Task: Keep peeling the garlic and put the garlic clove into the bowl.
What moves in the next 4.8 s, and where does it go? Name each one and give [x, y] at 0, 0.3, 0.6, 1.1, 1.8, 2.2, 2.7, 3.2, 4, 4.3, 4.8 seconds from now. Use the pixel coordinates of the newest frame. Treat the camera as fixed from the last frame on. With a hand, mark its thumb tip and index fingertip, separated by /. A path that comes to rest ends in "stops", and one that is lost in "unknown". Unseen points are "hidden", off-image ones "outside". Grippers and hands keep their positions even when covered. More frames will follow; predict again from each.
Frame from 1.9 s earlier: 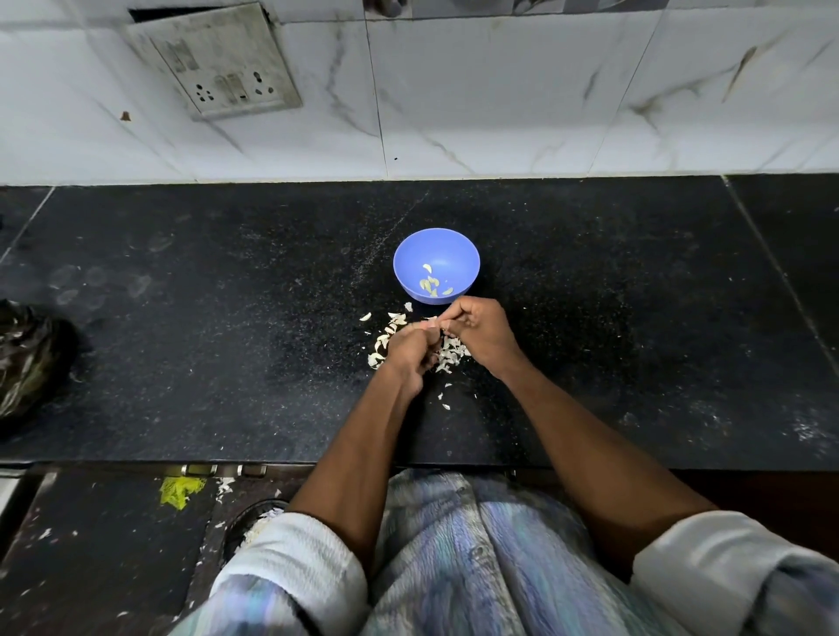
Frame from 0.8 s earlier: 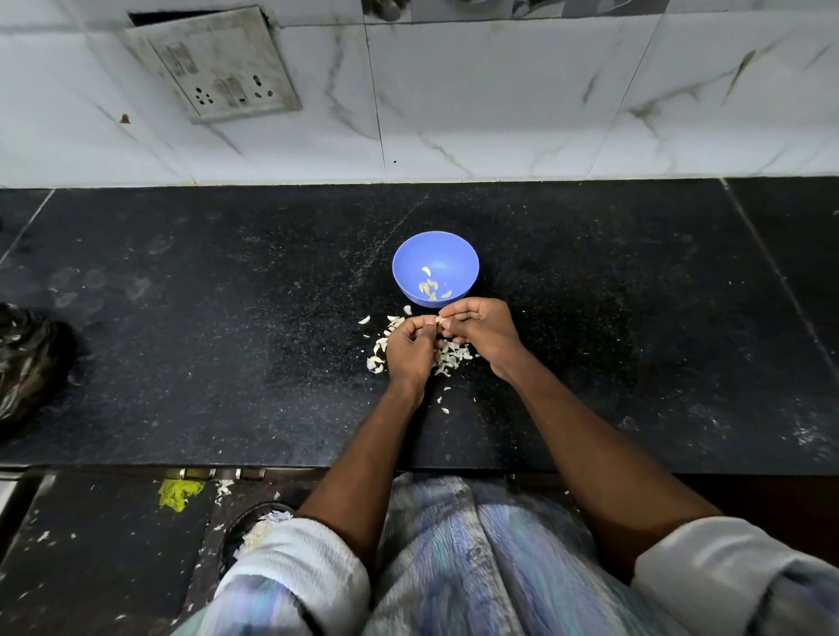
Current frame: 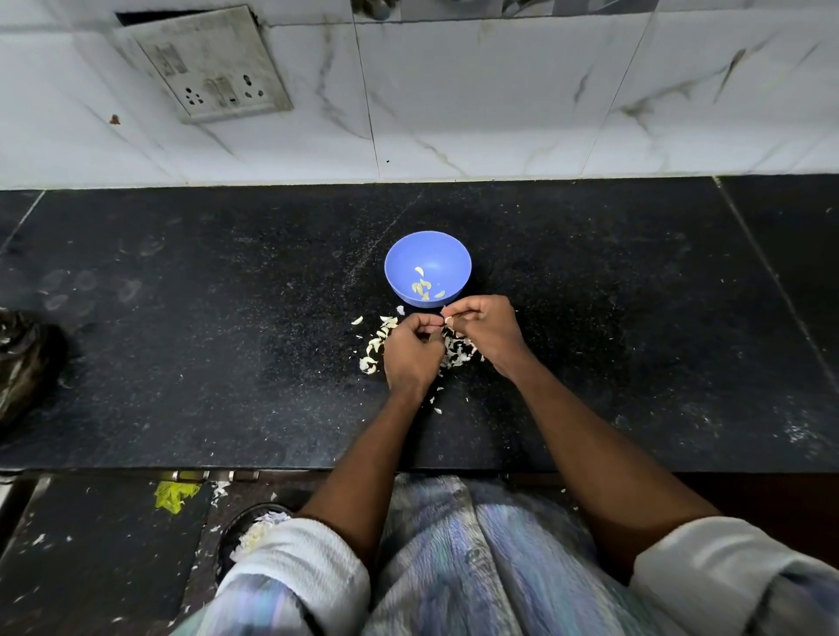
left hand: [437, 330]/[441, 325] [437, 327]/[440, 327] [434, 326]/[435, 328] [433, 329]/[434, 337] [428, 327]/[430, 342] [435, 329]/[433, 340] [435, 324]/[434, 332] [434, 327]/[432, 336] [429, 327]/[433, 328] [433, 327]/[435, 333] [429, 329]/[431, 327]

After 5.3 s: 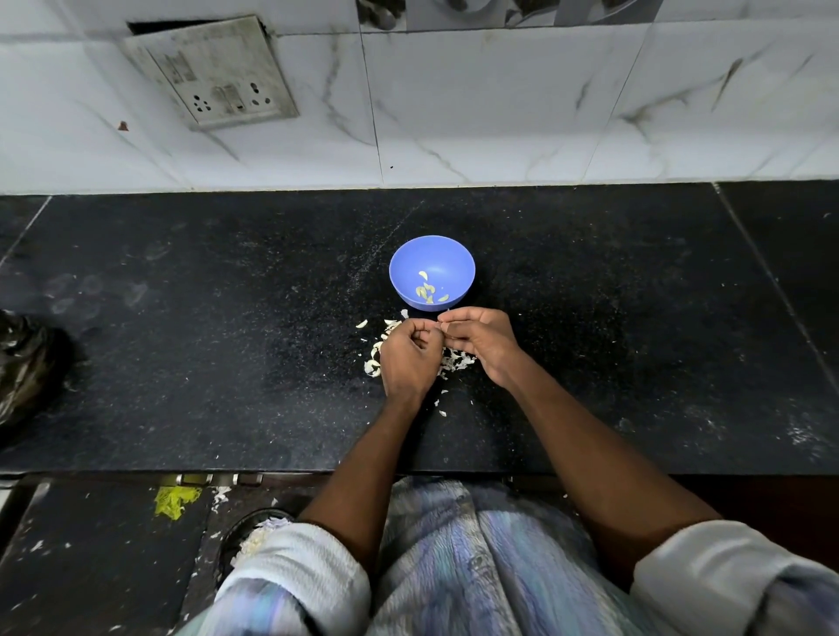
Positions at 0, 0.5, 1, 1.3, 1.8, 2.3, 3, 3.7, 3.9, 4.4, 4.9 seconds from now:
small garlic clove: [442, 325] [451, 322] [445, 332] [449, 325] [436, 283] hidden hidden hidden hidden hidden hidden
left hand: [434, 330]/[436, 331] [424, 327]/[430, 338] [431, 334]/[434, 338] [431, 335]/[436, 339] [434, 338]/[445, 329] [361, 339]/[372, 323] [357, 348]/[369, 332] [367, 351]/[378, 334] [350, 370]/[367, 339] [341, 352]/[351, 335] [343, 343]/[353, 330]
right hand: [445, 330]/[441, 322] [454, 328]/[447, 318] [446, 339]/[445, 332] [462, 324]/[448, 328] [440, 288]/[431, 285] [403, 350]/[383, 350] [401, 364]/[386, 345] [414, 351]/[407, 343] [417, 347]/[398, 345] [402, 337]/[383, 328] [407, 344]/[397, 342]

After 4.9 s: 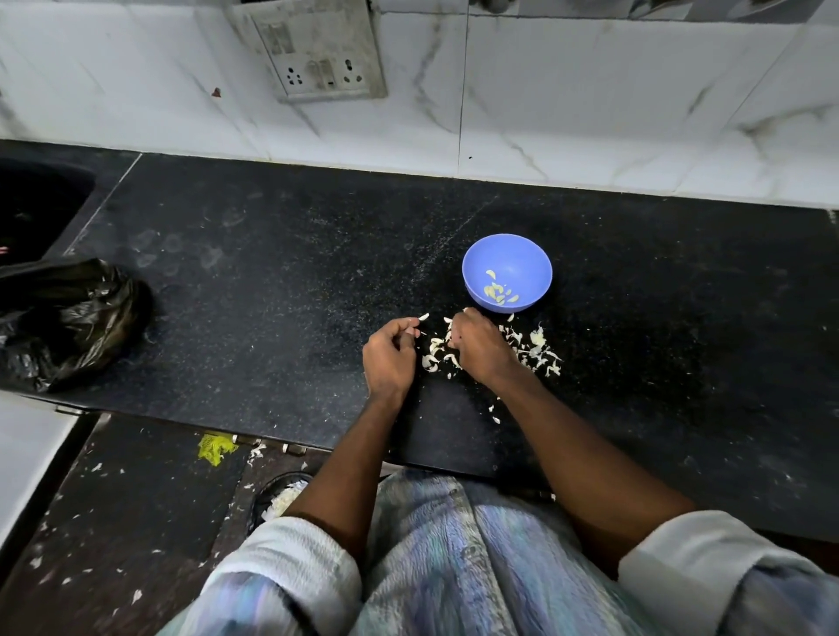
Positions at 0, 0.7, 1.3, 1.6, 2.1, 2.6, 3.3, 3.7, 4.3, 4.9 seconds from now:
small garlic clove: [450, 336] [492, 333] [514, 329] [520, 332] [525, 345] [518, 344] [514, 335] stops
left hand: [405, 334]/[416, 323] [493, 341]/[494, 334] [505, 329]/[510, 325] [509, 332]/[518, 329] [514, 340]/[521, 336] [508, 337]/[514, 341] [510, 333]/[514, 333] [510, 342]/[505, 356] [510, 338]/[518, 342] [509, 336]/[515, 342]
right hand: [468, 344]/[458, 341] [491, 325]/[496, 341] [514, 332]/[509, 332] [522, 329]/[516, 331] [524, 343]/[519, 344] [518, 345]/[512, 339] [520, 338]/[518, 334] [520, 337]/[516, 339] [521, 340]/[516, 338] [518, 338]/[512, 333]

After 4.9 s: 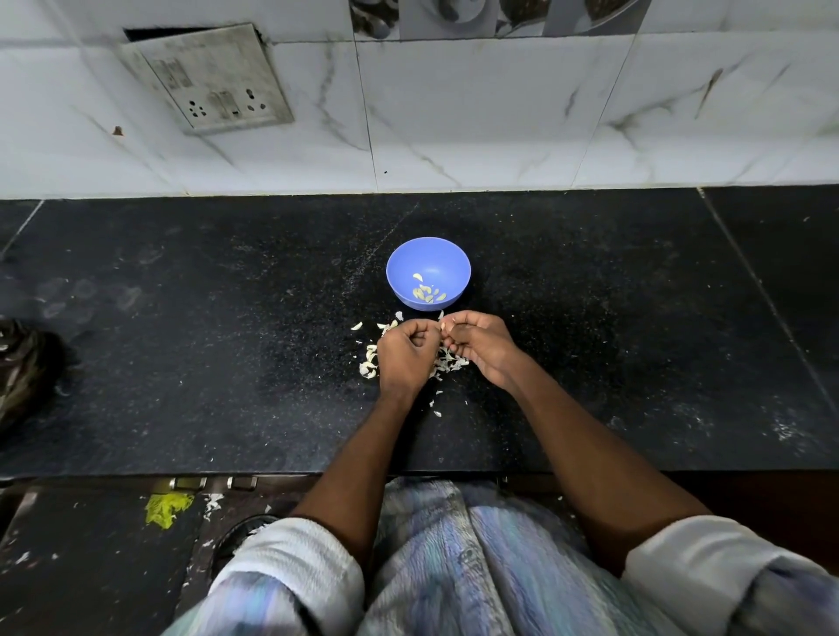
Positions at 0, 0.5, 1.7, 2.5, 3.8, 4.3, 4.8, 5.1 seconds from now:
left hand: [437, 331]/[443, 335] [432, 331]/[437, 332] [433, 330]/[439, 330] [427, 330]/[432, 328] [419, 342]/[428, 338] [429, 330]/[436, 323] stops

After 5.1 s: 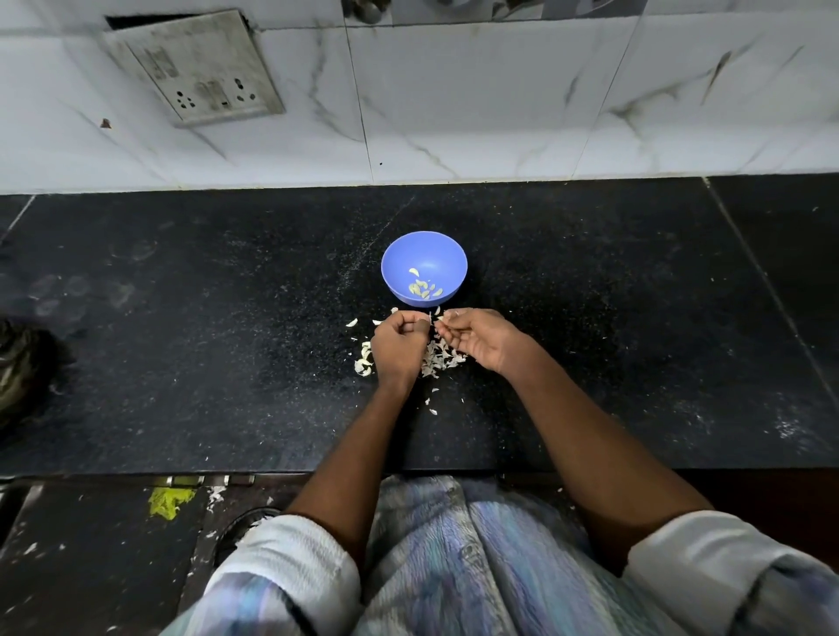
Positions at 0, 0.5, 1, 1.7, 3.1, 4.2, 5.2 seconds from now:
small garlic clove: hidden hidden hidden hidden hidden [367, 359] [401, 343]
left hand: [422, 324]/[427, 323] [433, 332]/[436, 329] [432, 329]/[436, 334] [418, 328]/[426, 328] [348, 329]/[360, 311] [326, 360]/[340, 345] [390, 351]/[392, 339]
right hand: [444, 325]/[442, 318] [446, 328]/[440, 318] [443, 329]/[437, 320] [446, 324]/[434, 318] [397, 304]/[388, 307] [381, 359]/[366, 357] [409, 337]/[403, 337]

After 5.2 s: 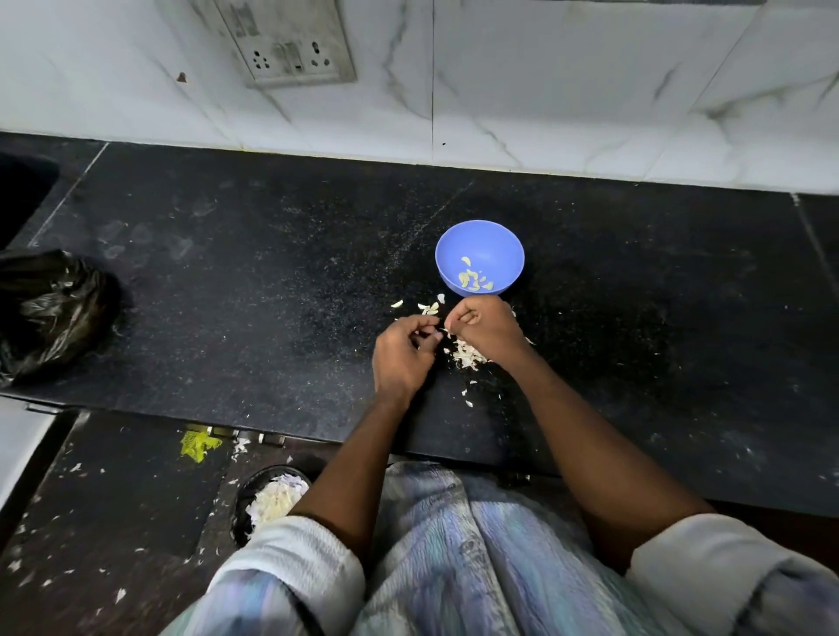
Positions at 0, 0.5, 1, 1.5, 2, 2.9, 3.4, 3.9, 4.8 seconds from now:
small garlic clove: [446, 330] [474, 324] [476, 326] [474, 319] [478, 313] stops
left hand: [433, 337]/[437, 326] [468, 328]/[471, 328] [468, 327]/[472, 328] [471, 328]/[468, 343] [473, 315]/[474, 326] [469, 331]/[475, 318] [472, 315]/[470, 317] [467, 319]/[471, 322] [464, 329]/[469, 312]
right hand: [455, 326]/[449, 325] [476, 329]/[476, 323] [480, 334]/[479, 321] [478, 330]/[476, 322] [483, 322]/[480, 312] [487, 317]/[485, 314] [479, 323]/[477, 317] [479, 324]/[477, 318] [490, 325]/[484, 313]

